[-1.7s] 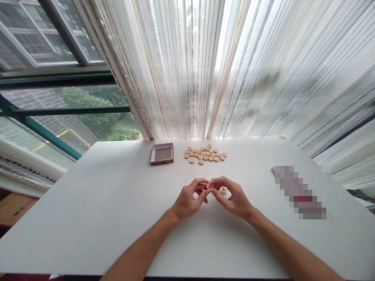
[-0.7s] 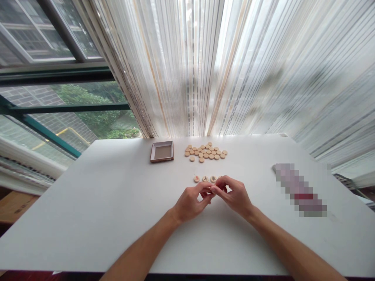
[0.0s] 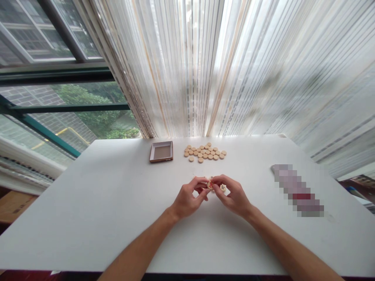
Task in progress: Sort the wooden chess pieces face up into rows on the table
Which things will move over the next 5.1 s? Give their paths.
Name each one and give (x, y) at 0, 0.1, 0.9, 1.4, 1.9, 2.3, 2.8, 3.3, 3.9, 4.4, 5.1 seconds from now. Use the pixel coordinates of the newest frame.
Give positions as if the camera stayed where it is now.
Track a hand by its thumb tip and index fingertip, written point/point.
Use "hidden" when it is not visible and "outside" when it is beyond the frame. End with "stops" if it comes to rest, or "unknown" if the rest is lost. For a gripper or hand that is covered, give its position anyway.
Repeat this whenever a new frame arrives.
round wooden chess piece with red character: (210, 185) (210, 185) (208, 185) (208, 184) (207, 184) (198, 184) (194, 188) stops
left hand: (211, 191)/(210, 182) (211, 190)/(209, 181) (206, 185)/(206, 182) (209, 188)/(206, 182) (208, 188)/(208, 182) (200, 184)/(199, 180) (196, 191)/(194, 188) (198, 191)/(198, 189) (198, 189)/(197, 187) (199, 191)/(198, 186) (195, 190)/(197, 184)
right hand: (215, 186)/(212, 183) (214, 188)/(211, 183) (211, 190)/(207, 184) (211, 190)/(207, 184) (211, 189)/(208, 182) (223, 176)/(220, 170) (231, 166)/(229, 162) (229, 167)/(227, 164) (228, 167)/(225, 165) (230, 165)/(227, 163) (233, 162)/(232, 159)

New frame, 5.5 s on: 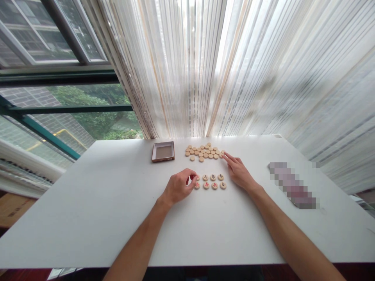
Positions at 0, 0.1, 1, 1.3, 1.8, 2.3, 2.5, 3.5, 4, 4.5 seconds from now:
round wooden chess piece with black character: (222, 155) (222, 156) (227, 169) (211, 179) stops
left hand: (196, 178)/(197, 179) (196, 178)/(198, 180) (198, 180)/(200, 180) (207, 187)/(210, 180) (206, 187)/(211, 181) (206, 185)/(211, 179) (206, 185)/(210, 179) stops
right hand: (229, 165)/(221, 155) (228, 166)/(220, 155) (227, 171)/(225, 167) (214, 185)/(212, 179) (214, 186)/(210, 180) (214, 185)/(210, 181) (214, 185)/(210, 179) (214, 184)/(211, 181) (215, 186)/(211, 178) (214, 185)/(212, 178)

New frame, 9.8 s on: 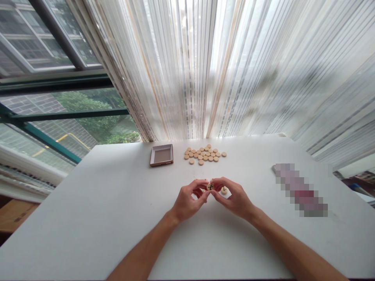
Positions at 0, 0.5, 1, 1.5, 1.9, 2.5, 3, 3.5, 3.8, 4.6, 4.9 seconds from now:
round wooden chess piece with black character: (210, 187) (211, 191) (210, 187) (208, 190) (210, 189) (209, 187) (211, 190) (210, 189) (207, 191) (195, 196) (196, 198)
left hand: (210, 193)/(210, 184) (211, 197)/(213, 187) (209, 193)/(209, 184) (209, 194)/(208, 187) (207, 189)/(209, 187) (208, 193)/(208, 182) (211, 198)/(213, 188) (209, 195)/(210, 185) (208, 195)/(207, 189) (196, 199)/(194, 197) (196, 199)/(193, 197)
right hand: (213, 192)/(211, 184) (213, 190)/(213, 190) (214, 192)/(211, 187) (212, 196)/(208, 190) (213, 195)/(209, 189) (214, 192)/(209, 183) (213, 190)/(213, 191) (214, 195)/(210, 188) (211, 197)/(208, 192) (221, 182)/(218, 177) (221, 181)/(218, 176)

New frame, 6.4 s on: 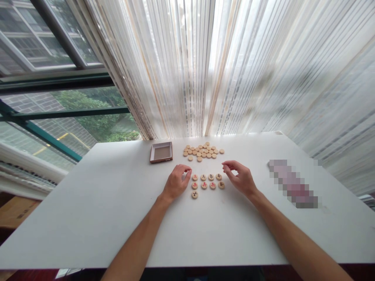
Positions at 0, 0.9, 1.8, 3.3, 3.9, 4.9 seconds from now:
round wooden chess piece with black character: (190, 158) (190, 159) (205, 181) (205, 179) stops
left hand: (190, 172)/(192, 171) (194, 161)/(192, 161) (206, 185)/(207, 182) (204, 180)/(203, 179) (204, 179)/(203, 178) (206, 182)/(205, 177)
right hand: (225, 167)/(223, 166) (226, 162)/(224, 162) (210, 187)/(206, 182) (210, 184)/(206, 178) stops

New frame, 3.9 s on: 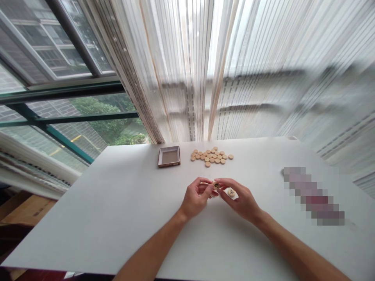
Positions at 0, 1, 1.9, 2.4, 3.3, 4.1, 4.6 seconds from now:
left hand: (214, 186)/(213, 184) (217, 189)/(215, 183) (218, 194)/(220, 184) (219, 195)/(221, 187) (218, 191)/(218, 181) (219, 192)/(213, 187) (214, 186)/(216, 187)
right hand: (221, 191)/(217, 182) (221, 191)/(217, 184) (219, 191)/(220, 185) (218, 191)/(221, 191) (221, 191)/(217, 183) (219, 194)/(215, 187) (220, 196)/(216, 187)

